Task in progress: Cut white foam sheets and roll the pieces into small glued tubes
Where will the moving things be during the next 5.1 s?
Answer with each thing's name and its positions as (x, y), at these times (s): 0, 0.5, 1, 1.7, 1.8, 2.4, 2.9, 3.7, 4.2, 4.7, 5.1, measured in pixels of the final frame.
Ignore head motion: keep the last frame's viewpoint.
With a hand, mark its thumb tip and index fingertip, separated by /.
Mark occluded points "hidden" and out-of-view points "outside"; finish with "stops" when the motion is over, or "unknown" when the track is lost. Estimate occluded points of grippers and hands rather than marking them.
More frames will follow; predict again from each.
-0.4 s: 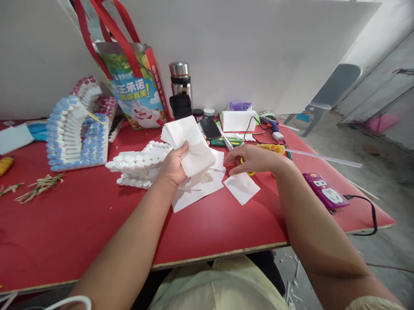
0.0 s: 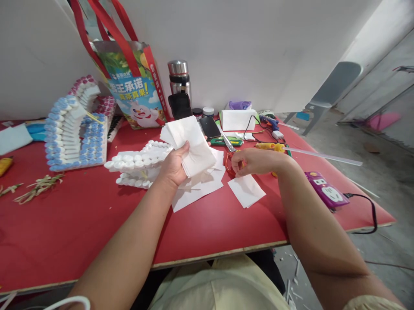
stack of white foam sheets: (192, 146) (193, 146) (191, 146) (190, 144) (186, 144) (193, 143) (190, 148) (208, 166) (209, 162) (173, 142) (175, 144)
white foam sheet: (246, 190) (257, 205) (257, 205) (221, 164) (213, 148) (206, 165) (207, 168) (210, 168) hidden hidden hidden
white foam sheet: hidden hidden hidden hidden hidden hidden hidden hidden hidden (207, 166) (199, 168)
left hand: (192, 141)/(200, 136) (192, 141)/(201, 136) (191, 140)/(199, 134) (193, 139)/(194, 136) (191, 139)/(191, 136) (204, 147)/(211, 143) (205, 153)/(214, 145) (199, 142)/(218, 149) (210, 152)/(216, 150) (173, 133)/(177, 119) (174, 137)/(181, 124)
right hand: (240, 177)/(239, 175) (236, 169)/(234, 168) (233, 196)/(230, 188) (218, 139)/(235, 153) (220, 126)/(227, 140) (201, 143)/(203, 131) (206, 150)/(208, 136) (218, 140)/(214, 138) (213, 133)/(217, 124) (210, 144)/(209, 137) (197, 169)/(182, 166)

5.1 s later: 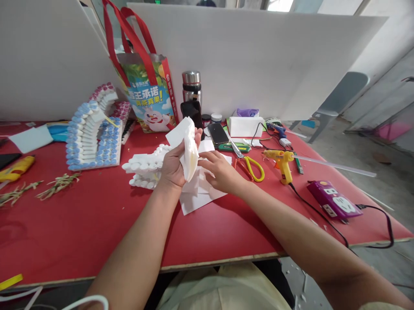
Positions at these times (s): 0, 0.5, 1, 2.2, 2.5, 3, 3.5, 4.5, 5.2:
stack of white foam sheets: (188, 148) (202, 156) hidden (211, 163) (186, 149) (193, 149) (207, 161) (217, 171) (197, 150)
white foam sheet: (208, 172) (235, 154) (213, 173) hidden hidden hidden hidden hidden hidden
white foam sheet: (198, 198) (198, 198) (198, 198) (198, 198) (197, 197) (229, 160) (244, 150) (221, 172) hidden
left hand: (188, 141)/(194, 129) (205, 156)/(214, 145) unknown
right hand: (207, 173)/(193, 169) (239, 139)/(240, 137) (225, 150)/(224, 154) (227, 147)/(227, 148) (206, 202)/(199, 191) (230, 156)/(233, 158) (238, 135)/(243, 142) (224, 146)/(230, 145) (221, 183)/(217, 174)

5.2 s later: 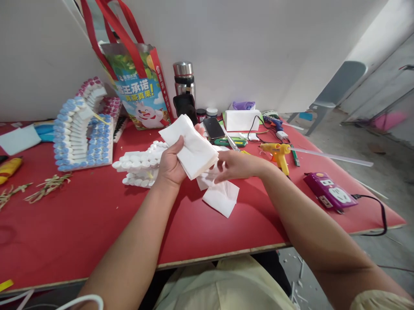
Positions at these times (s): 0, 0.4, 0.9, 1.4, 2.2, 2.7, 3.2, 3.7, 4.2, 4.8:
stack of white foam sheets: (191, 146) (192, 148) (209, 167) (216, 173) (200, 154) (189, 145) (203, 159) (221, 175) (212, 164) (222, 171)
white foam sheet: (221, 197) (217, 192) (239, 187) (220, 175) hidden hidden hidden hidden hidden hidden
white foam sheet: hidden hidden hidden hidden (223, 168) (216, 168) (244, 166) (215, 174) (244, 163) (210, 173)
left hand: (184, 135)/(193, 125) (187, 138)/(196, 130) (216, 157)/(223, 153) (207, 142)/(230, 151) (199, 142)/(208, 135) (182, 136)/(191, 123) (204, 148)/(213, 144) (213, 150)/(226, 151) (206, 143)/(221, 145) (221, 150)/(223, 154)
right hand: (216, 179)/(212, 170) (222, 183)/(218, 182) (226, 174)/(219, 172) (215, 152)/(216, 153) (226, 137)/(230, 140) (225, 156)/(213, 148) (234, 136)/(232, 133) (218, 147)/(214, 141) (246, 133)/(243, 128) (211, 142)/(217, 139)

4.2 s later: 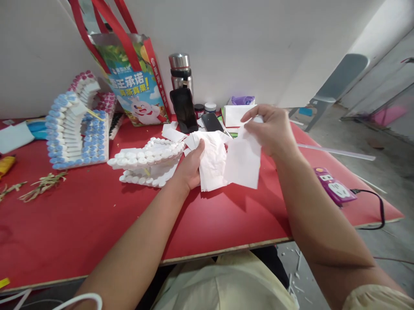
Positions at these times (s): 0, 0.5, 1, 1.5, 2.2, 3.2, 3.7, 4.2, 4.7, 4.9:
stack of white foam sheets: (211, 161) (221, 168) (223, 169) (216, 166) (198, 153) (203, 155) (208, 163) (210, 162) (188, 141) (186, 140)
white foam sheet: (244, 159) (208, 170) (208, 172) (219, 164) hidden hidden hidden hidden hidden hidden
white foam sheet: hidden hidden hidden hidden (220, 144) (226, 127) (215, 155) (214, 156) hidden hidden
white foam sheet: hidden hidden hidden hidden (224, 170) (224, 170) (224, 170) (224, 170) (224, 170) (208, 176)
left hand: (205, 139)/(220, 142) (220, 146)/(222, 150) (218, 152)/(215, 154) (213, 143)/(225, 145) (198, 142)/(207, 134) (200, 143)/(204, 140) (197, 138)/(213, 139) (206, 143)/(212, 140) (172, 129)/(182, 124) (171, 127)/(181, 122)
right hand: (246, 128)/(242, 123) (210, 138)/(216, 135) (215, 146)/(216, 146) (220, 143)/(221, 142) (228, 133)/(229, 134) (234, 122)/(233, 130) (213, 145)/(216, 147) (211, 144)/(216, 148) (223, 159)/(219, 154) (209, 176)/(208, 167)

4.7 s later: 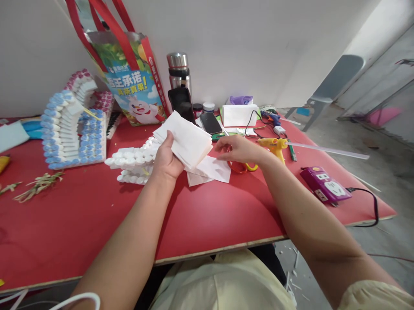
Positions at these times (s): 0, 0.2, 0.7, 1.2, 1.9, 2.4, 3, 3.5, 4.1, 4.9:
stack of white foam sheets: (186, 140) (184, 140) (188, 142) (200, 156) (204, 156) (206, 160) (210, 164) stops
white foam sheet: (212, 171) (207, 176) (218, 167) (231, 126) (223, 127) (217, 142) (217, 154) (215, 161) (219, 162) (219, 165)
left hand: (170, 128)/(180, 124) (169, 127)/(179, 122) (175, 127)/(186, 125) (193, 141)/(199, 141) (202, 146)/(205, 138) (209, 147)/(209, 145) (206, 144)/(208, 144) (207, 150)/(214, 145) (203, 138)/(214, 142) unknown
right hand: (221, 158)/(217, 153) (207, 175)/(206, 166) (211, 161)/(217, 166) (241, 119)/(240, 124) (235, 121)/(233, 127) (223, 131)/(225, 134) (215, 142)/(217, 138) (213, 150)/(214, 145) (215, 152)/(218, 147) (206, 142)/(211, 144)

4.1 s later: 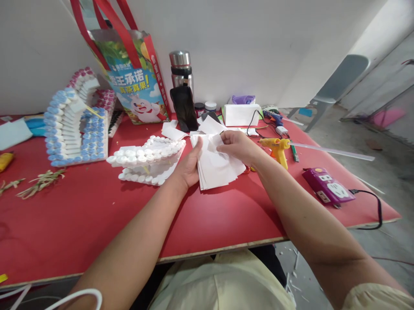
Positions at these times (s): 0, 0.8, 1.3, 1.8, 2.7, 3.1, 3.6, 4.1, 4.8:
white foam sheet: (221, 161) (220, 164) (219, 154) (218, 151) hidden hidden hidden hidden hidden
white foam sheet: (211, 125) (211, 125) (211, 125) (211, 125) (210, 127) (207, 125) (221, 122) (230, 118) (217, 136)
right hand: (217, 151)/(219, 146) (208, 141)/(212, 143) (217, 143)/(226, 146) (213, 140)/(222, 143) (220, 137)/(217, 132) (205, 131)/(214, 113) (233, 114)/(234, 110) (239, 120)/(241, 116) (232, 128)/(229, 124)

